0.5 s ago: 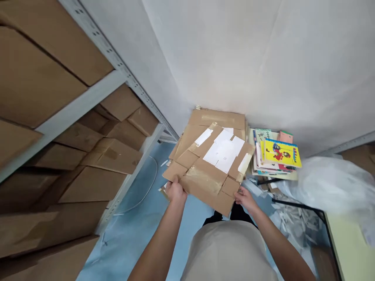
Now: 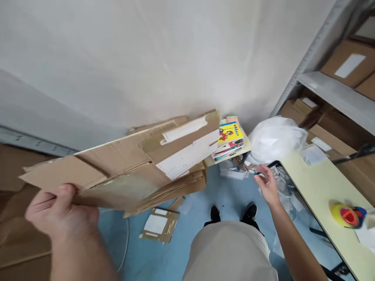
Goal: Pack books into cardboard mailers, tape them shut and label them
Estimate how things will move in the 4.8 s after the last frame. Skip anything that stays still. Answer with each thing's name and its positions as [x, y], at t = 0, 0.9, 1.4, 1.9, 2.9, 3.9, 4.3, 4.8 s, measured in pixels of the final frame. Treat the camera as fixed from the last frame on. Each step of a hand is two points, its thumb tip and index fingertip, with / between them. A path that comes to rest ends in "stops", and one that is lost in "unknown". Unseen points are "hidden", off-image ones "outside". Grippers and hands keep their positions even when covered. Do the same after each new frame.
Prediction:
brown cardboard mailer box with white labels: [223, 171] [348, 156] [345, 150] [350, 156] [353, 164] [344, 159] stops
right hand: [255, 175]/[259, 166] outside outside unknown

